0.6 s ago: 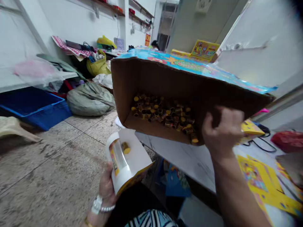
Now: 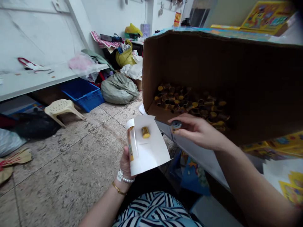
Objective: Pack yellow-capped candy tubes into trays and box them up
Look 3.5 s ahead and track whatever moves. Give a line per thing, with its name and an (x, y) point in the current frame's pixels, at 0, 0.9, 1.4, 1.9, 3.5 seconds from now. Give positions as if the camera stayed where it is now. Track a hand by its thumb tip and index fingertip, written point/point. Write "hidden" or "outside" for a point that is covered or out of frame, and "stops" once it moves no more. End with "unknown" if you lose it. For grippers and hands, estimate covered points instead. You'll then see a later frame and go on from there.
white and yellow windowed display box: (146, 145) (153, 157) (145, 154) (153, 150) (159, 136)
yellow-capped candy tube: (146, 132) (147, 144) (148, 151) (154, 139) (164, 136)
yellow-capped candy tube: (176, 126) (156, 136) (147, 141) hidden (160, 129)
left hand: (127, 146)/(139, 136) (140, 152)/(149, 148) (128, 147)/(144, 143) (140, 149)/(148, 143) (146, 136)/(155, 133)
right hand: (178, 130)/(170, 123) (147, 146)/(145, 145) (153, 135)/(145, 135) (159, 133)/(155, 129) (175, 112)/(170, 107)

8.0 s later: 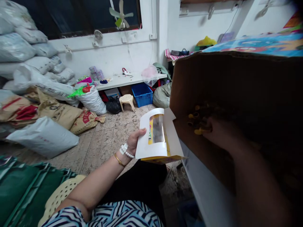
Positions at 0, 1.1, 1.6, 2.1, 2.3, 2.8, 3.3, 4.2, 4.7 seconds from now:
white and yellow windowed display box: (159, 136) hidden (150, 165) (156, 151) (159, 149) (161, 147) (157, 147) (155, 150) (153, 153)
yellow-capped candy tube: hidden hidden (155, 182) (162, 174) (165, 171) (167, 165) (160, 166) (157, 170) (160, 168)
yellow-capped candy tube: hidden hidden (156, 167) (163, 160) (165, 161) (167, 157) (161, 158) (155, 161) (157, 159)
yellow-capped candy tube: hidden hidden (157, 156) (162, 150) (165, 152) (166, 150) (157, 150) (155, 152) (158, 151)
yellow-capped candy tube: (201, 131) hidden hidden hidden hidden hidden (164, 136) stops
yellow-capped candy tube: hidden hidden hidden hidden hidden (173, 142) (164, 149) stops
right hand: (202, 131)/(202, 128) (194, 127)/(197, 126) (157, 150)/(154, 147) (203, 126)/(203, 119) (198, 130)/(198, 125) (175, 142)/(171, 139) (186, 132)/(189, 130) (167, 142)/(168, 141) (153, 162)/(151, 156)

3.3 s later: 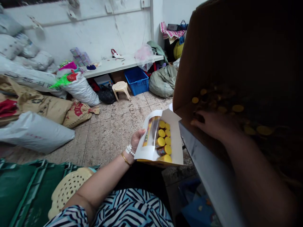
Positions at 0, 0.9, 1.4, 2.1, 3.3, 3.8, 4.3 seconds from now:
white and yellow windowed display box: (160, 139) (158, 142) (157, 146) (163, 138) (161, 139) (154, 141) (151, 144)
yellow-capped candy tube: (165, 159) (163, 163) (165, 160) (169, 157) (160, 153) hidden hidden
yellow-capped candy tube: (165, 150) (159, 154) (161, 152) (164, 149) (160, 142) hidden hidden
yellow-capped candy tube: (160, 142) (159, 144) (161, 143) (164, 141) (161, 134) hidden hidden
yellow-capped candy tube: (161, 134) (159, 135) (161, 134) (164, 133) (162, 126) (156, 131) hidden
yellow-capped candy tube: (167, 126) (165, 126) (167, 126) (169, 125) (167, 125) (162, 120) hidden
yellow-capped candy tube: hidden (165, 151) (168, 150) (171, 148) (168, 148) hidden hidden
yellow-capped candy tube: hidden hidden hidden hidden (185, 121) (161, 140) (149, 159)
left hand: (146, 131)/(157, 130) (142, 134)/(152, 131) (148, 134)/(153, 137) (150, 131)/(160, 130) (145, 132)/(150, 131) (139, 131)/(144, 129) (145, 138)/(151, 138)
right hand: (191, 120)/(194, 117) (173, 134)/(174, 132) (158, 157)/(155, 151) (205, 125)/(208, 121) (185, 125)/(183, 120) (164, 146)/(160, 138) (155, 162)/(154, 159)

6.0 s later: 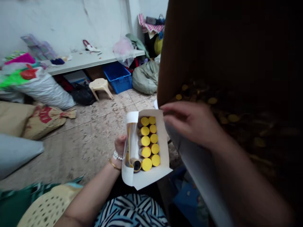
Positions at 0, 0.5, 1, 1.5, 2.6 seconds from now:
white and yellow windowed display box: (147, 148) (159, 139) (156, 143) (155, 155) (153, 149)
yellow-capped candy tube: (147, 165) (160, 157) (157, 160) (152, 175) (151, 169)
yellow-capped candy tube: (146, 152) (159, 146) (156, 150) (154, 162) (152, 158)
yellow-capped candy tube: (145, 141) (157, 137) (154, 140) (156, 150) (153, 147)
yellow-capped candy tube: (145, 131) (156, 128) (153, 131) (157, 141) (154, 139)
yellow-capped candy tube: (144, 121) (154, 119) (152, 123) hidden (155, 131)
yellow-capped candy tube: (152, 120) (160, 118) (159, 122) hidden (162, 133)
yellow-capped candy tube: (153, 129) (162, 126) (161, 129) (166, 143) (162, 140)
yellow-capped candy tube: (154, 139) (164, 134) (163, 137) (165, 152) (162, 149)
yellow-capped candy tube: (155, 149) (166, 143) (164, 147) (165, 164) (162, 159)
yellow-capped candy tube: (156, 160) (168, 153) (165, 157) (163, 177) (161, 170)
yellow-capped candy tube: (137, 165) (153, 157) (149, 161) (141, 170) (142, 166)
yellow-capped candy tube: hidden hidden (189, 106) (152, 128) (149, 129)
left hand: (128, 136)/(138, 134) (139, 133)/(150, 124) (138, 135)/(147, 130) (139, 139)/(150, 138) (140, 137)/(151, 135)
right hand: (167, 118)/(162, 110) (202, 106)/(206, 103) (191, 107)/(185, 98) (152, 129)/(156, 127) (182, 110)/(184, 112)

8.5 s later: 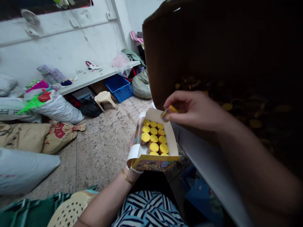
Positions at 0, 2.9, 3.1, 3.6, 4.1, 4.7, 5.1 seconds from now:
white and yellow windowed display box: hidden (151, 144) (157, 138) (160, 143) (165, 138) (164, 138) (164, 136)
yellow-capped candy tube: hidden (150, 160) (157, 154) (159, 157) (166, 152) stops
yellow-capped candy tube: hidden (151, 149) (157, 144) (159, 148) (165, 143) stops
yellow-capped candy tube: hidden (151, 140) (157, 135) (159, 139) (165, 134) stops
yellow-capped candy tube: hidden (151, 132) (156, 128) (159, 131) (164, 127) stops
yellow-capped candy tube: hidden (150, 125) (155, 120) (159, 124) (165, 119) stops
yellow-capped candy tube: hidden (157, 133) (162, 128) (166, 132) (172, 129) (170, 129) (169, 127)
yellow-capped candy tube: hidden (158, 141) (163, 136) (166, 140) (173, 137) (171, 136) (171, 135)
yellow-capped candy tube: hidden (159, 150) (165, 144) (168, 150) (174, 146) (173, 145) (173, 143)
yellow-capped candy tube: hidden (159, 161) (165, 154) (169, 159) (175, 154) (174, 152) (175, 151)
yellow-capped candy tube: hidden hidden (194, 115) (167, 125) (175, 120) (173, 121) (173, 119)
yellow-capped candy tube: hidden hidden hidden hidden hidden (200, 103) (191, 109)
right hand: (167, 117)/(164, 110) (214, 122)/(208, 119) (194, 118)/(190, 114) (166, 127)/(164, 125) (210, 111)/(208, 111) (210, 119)/(208, 114) (190, 114)/(187, 110)

